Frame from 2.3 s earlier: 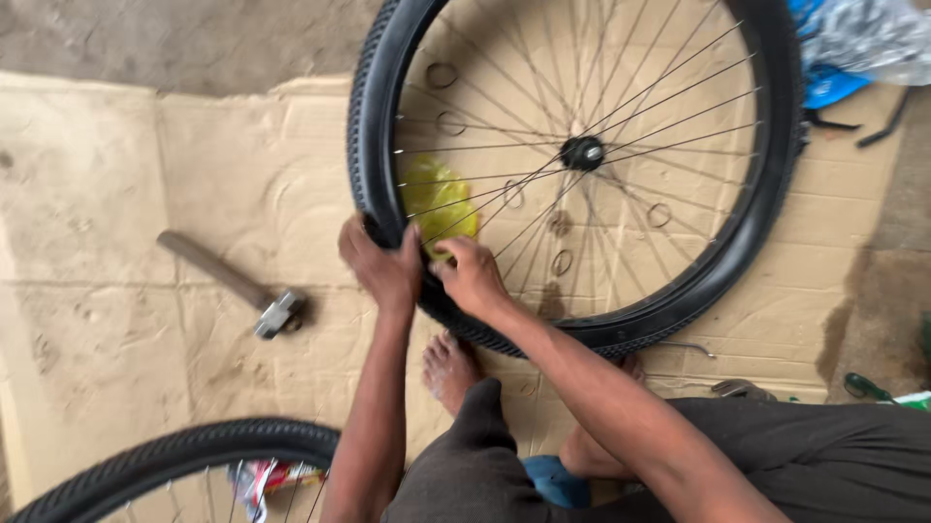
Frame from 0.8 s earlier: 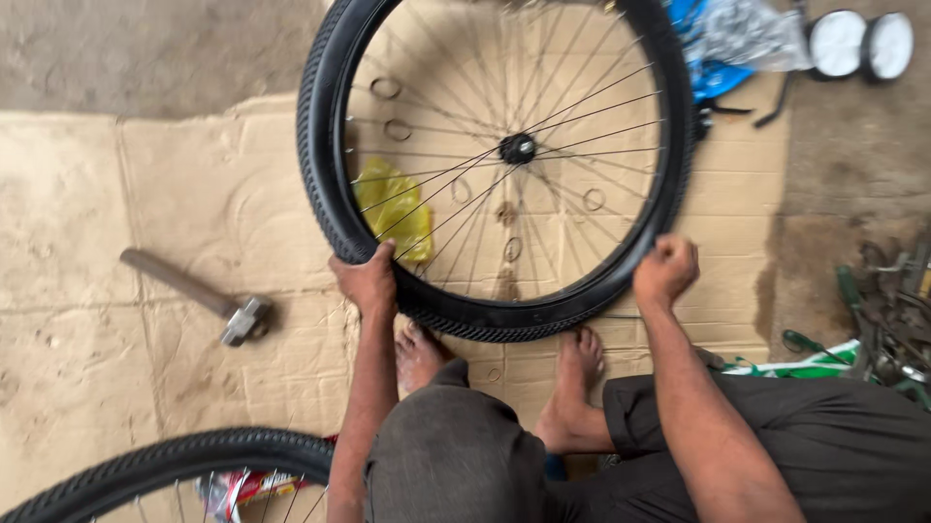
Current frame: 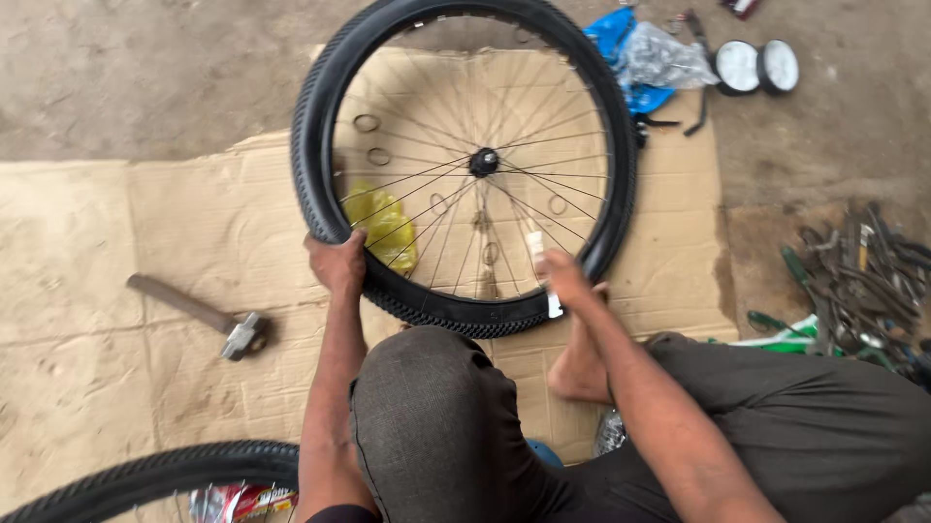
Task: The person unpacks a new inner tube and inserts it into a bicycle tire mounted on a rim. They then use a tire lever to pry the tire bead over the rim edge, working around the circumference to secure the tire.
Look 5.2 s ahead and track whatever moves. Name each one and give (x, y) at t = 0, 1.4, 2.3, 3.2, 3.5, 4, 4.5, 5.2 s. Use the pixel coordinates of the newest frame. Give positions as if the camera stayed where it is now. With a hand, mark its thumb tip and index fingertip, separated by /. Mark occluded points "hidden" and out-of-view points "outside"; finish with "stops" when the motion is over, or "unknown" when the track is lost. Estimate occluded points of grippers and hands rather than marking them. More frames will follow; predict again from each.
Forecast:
bicycle wheel with black knobby tire: (482, 161) (493, 170) (493, 167) (496, 166) (497, 167) (497, 169) (494, 169) (680, 120)
metal tire lever: (545, 273) (414, 264) (379, 303) (455, 305) (444, 288) (435, 287) (414, 321) (490, 253)
left hand: (365, 223)/(311, 227) (378, 244)/(341, 238) (366, 237)/(346, 237) (366, 235)/(352, 243) (366, 237)/(352, 245) (367, 240)/(349, 246) (361, 239)/(347, 241) (504, 145)/(489, 49)
right hand: (530, 256)/(524, 250) (422, 279)/(419, 281) (374, 322)/(372, 321) (453, 318)/(468, 319) (452, 309)/(453, 305) (450, 309)/(449, 321) (401, 329)/(404, 341) (453, 238)/(442, 247)

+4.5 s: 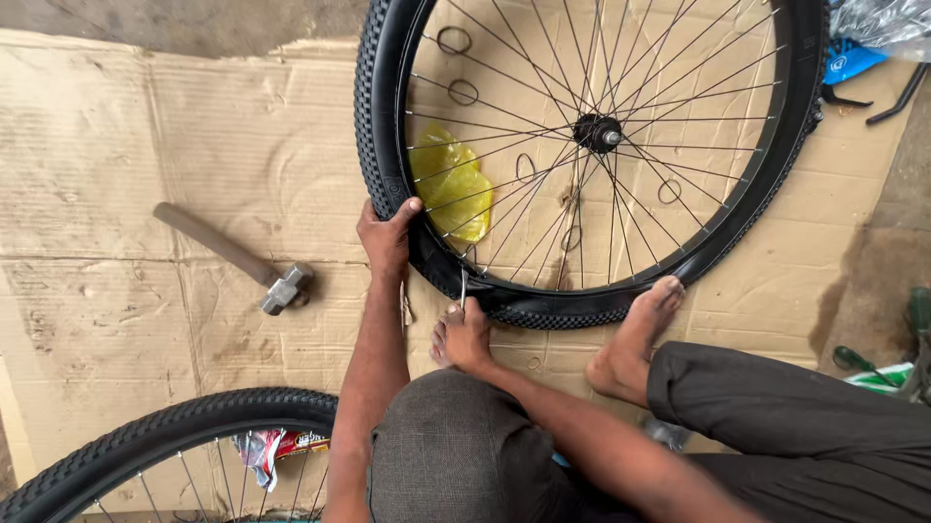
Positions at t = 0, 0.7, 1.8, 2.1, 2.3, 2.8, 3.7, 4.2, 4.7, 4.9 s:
bicycle wheel with black knobby tire: (596, 132) (929, 191) outside outside outside outside outside outside outside outside
metal tire lever: (464, 296) (555, 244) (684, 204) (675, 182) (638, 186) (662, 198) (650, 186) (595, 222) (699, 201) (669, 186)
left hand: (419, 191)/(400, 186) (659, 176)/(691, 23) (815, 204)/(877, 79) (760, 192)/(764, 127) (740, 173)/(732, 119) (751, 190)/(757, 104) (811, 139)/(774, 84) (812, 198)/(818, 44) (740, 187)/(775, 42) (740, 170)/(755, 89)
right hand: (445, 290)/(447, 304) (538, 239)/(520, 244) (683, 220)/(675, 192) (675, 197)/(665, 168) (626, 195)/(617, 204) (655, 196)/(657, 178) (642, 157)/(629, 168) (602, 248)/(578, 223) (707, 228)/(690, 196) (677, 209)/(666, 181)

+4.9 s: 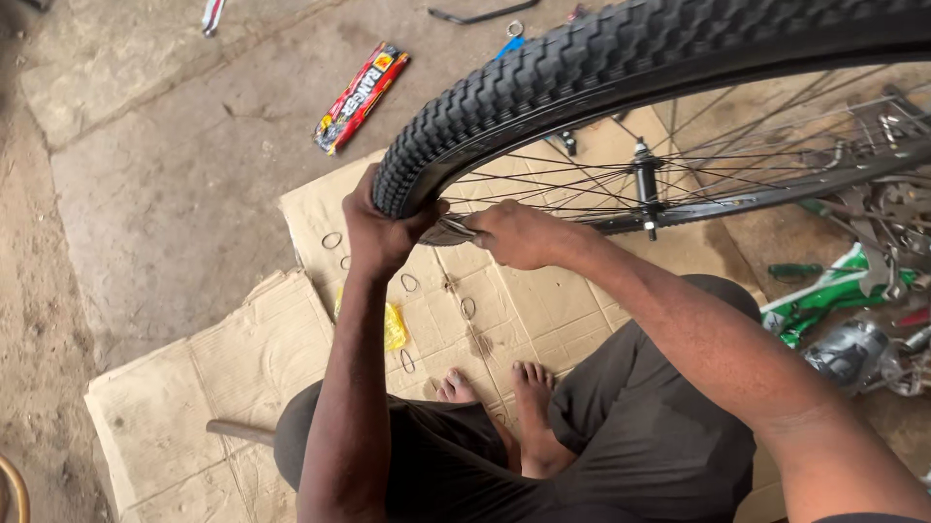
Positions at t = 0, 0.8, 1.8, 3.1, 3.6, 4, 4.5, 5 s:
bicycle wheel with black knobby tire: (646, 180) (650, 183) (670, 146) (690, 204) (703, 170) (678, 163) (653, 198) (665, 218)
metal tire lever: (468, 230) (440, 237) (487, 218) hidden (525, 250) (496, 231) (478, 256) (478, 244)
left hand: (446, 202)/(418, 166) (458, 199)/(444, 162) (469, 198)/(453, 191) (491, 221)/(470, 192) (515, 214)/(492, 200) (499, 176)/(449, 135) (455, 231)/(416, 199) (479, 219)/(445, 187)
right hand: (479, 239)/(471, 228) (428, 233)/(427, 230) (508, 227)/(512, 228) (486, 227)/(476, 217) (513, 252)/(517, 253) (498, 242)/(497, 233) (489, 270)/(477, 253) (485, 258)/(483, 259)

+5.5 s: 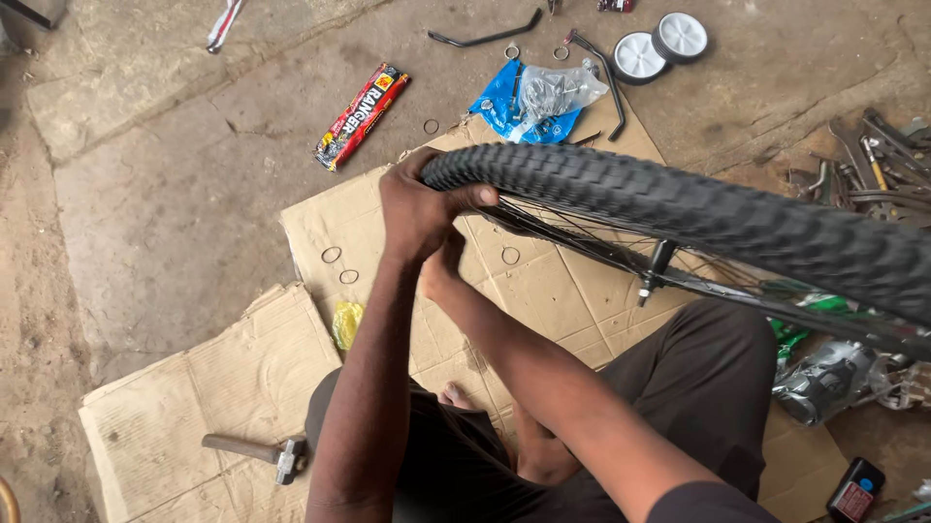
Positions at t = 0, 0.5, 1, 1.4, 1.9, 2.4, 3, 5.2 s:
bicycle wheel with black knobby tire: (662, 254) (664, 270) (709, 211) (710, 192) (712, 208) (713, 210) (728, 196) (646, 163)
metal tire lever: (477, 266) (479, 272) (512, 261) (511, 280) (516, 274) (510, 273) (482, 320) (508, 341)
left hand: (497, 194)/(470, 169) (530, 246)/(482, 167) (532, 222)/(508, 192) (541, 224)/(516, 203) (530, 250)/(507, 218) (526, 270)/(503, 235) (553, 230)/(531, 209) (465, 164)/(427, 128)
right hand: (415, 207)/(418, 216) (465, 271)/(470, 272) (515, 263)/(519, 265) (502, 285)/(490, 291) (532, 283)/(532, 272) (547, 286)/(545, 283) (477, 298)/(480, 306) unknown

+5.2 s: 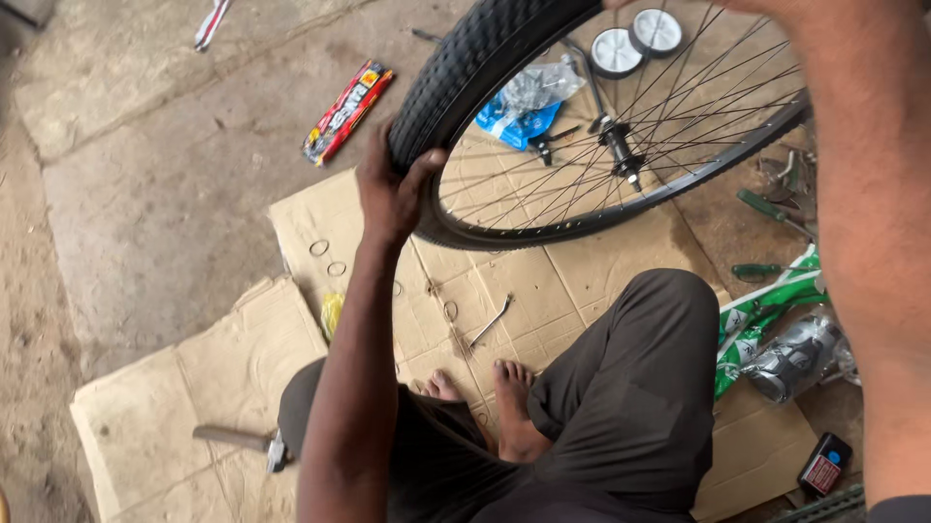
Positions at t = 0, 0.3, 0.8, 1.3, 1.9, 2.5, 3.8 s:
bicycle wheel with black knobby tire: (617, 145) (625, 152) (602, 149) (519, 169) (522, 175) (568, 154) (633, 151)
left hand: (444, 148)/(407, 115) (444, 135)/(402, 120) (415, 174)/(379, 143) unknown

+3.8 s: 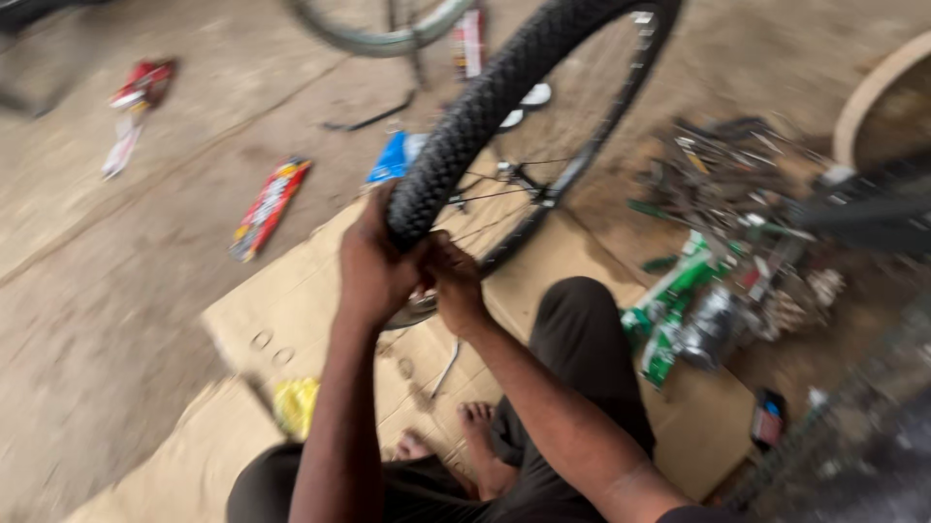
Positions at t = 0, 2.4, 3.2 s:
bicycle wheel with black knobby tire: (527, 180) hidden (500, 202)

